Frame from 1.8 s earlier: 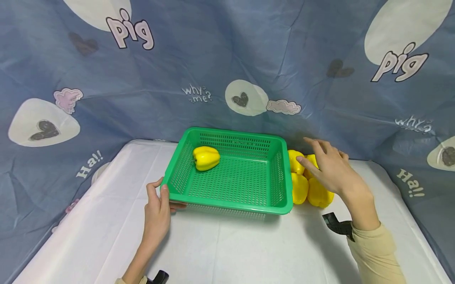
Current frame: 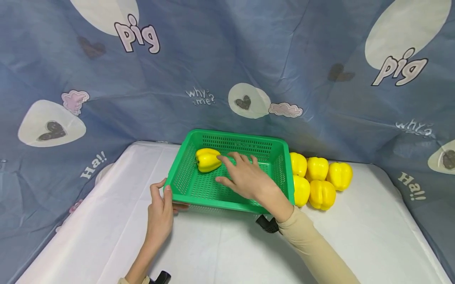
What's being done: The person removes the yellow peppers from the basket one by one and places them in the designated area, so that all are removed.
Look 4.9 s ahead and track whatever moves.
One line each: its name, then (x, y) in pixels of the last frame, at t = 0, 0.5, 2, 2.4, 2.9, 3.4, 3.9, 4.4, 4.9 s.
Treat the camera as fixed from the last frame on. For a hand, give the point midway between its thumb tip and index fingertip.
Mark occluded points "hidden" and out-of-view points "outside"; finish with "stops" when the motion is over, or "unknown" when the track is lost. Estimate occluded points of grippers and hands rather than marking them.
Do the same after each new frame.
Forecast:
yellow bell pepper: (208, 160) (208, 160) (206, 161) (206, 161) (206, 161) (207, 161) (214, 159) (230, 157) (247, 156)
right hand: (212, 167) (205, 155) (195, 160) (195, 160) (197, 160) (197, 160) (206, 158) (222, 155) (239, 155)

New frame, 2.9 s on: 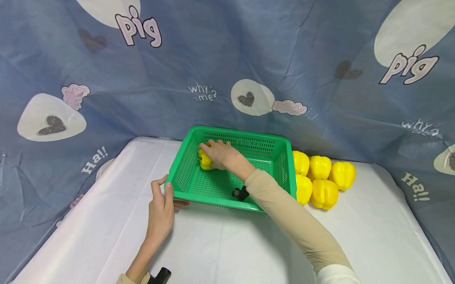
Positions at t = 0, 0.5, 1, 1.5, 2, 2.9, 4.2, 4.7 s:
yellow bell pepper: (208, 159) (208, 159) (216, 156) (232, 154) (250, 154) (290, 160) (352, 184) (354, 197)
right hand: (199, 158) (198, 157) (207, 156) (224, 152) (241, 153) (285, 150) (350, 173) (353, 186)

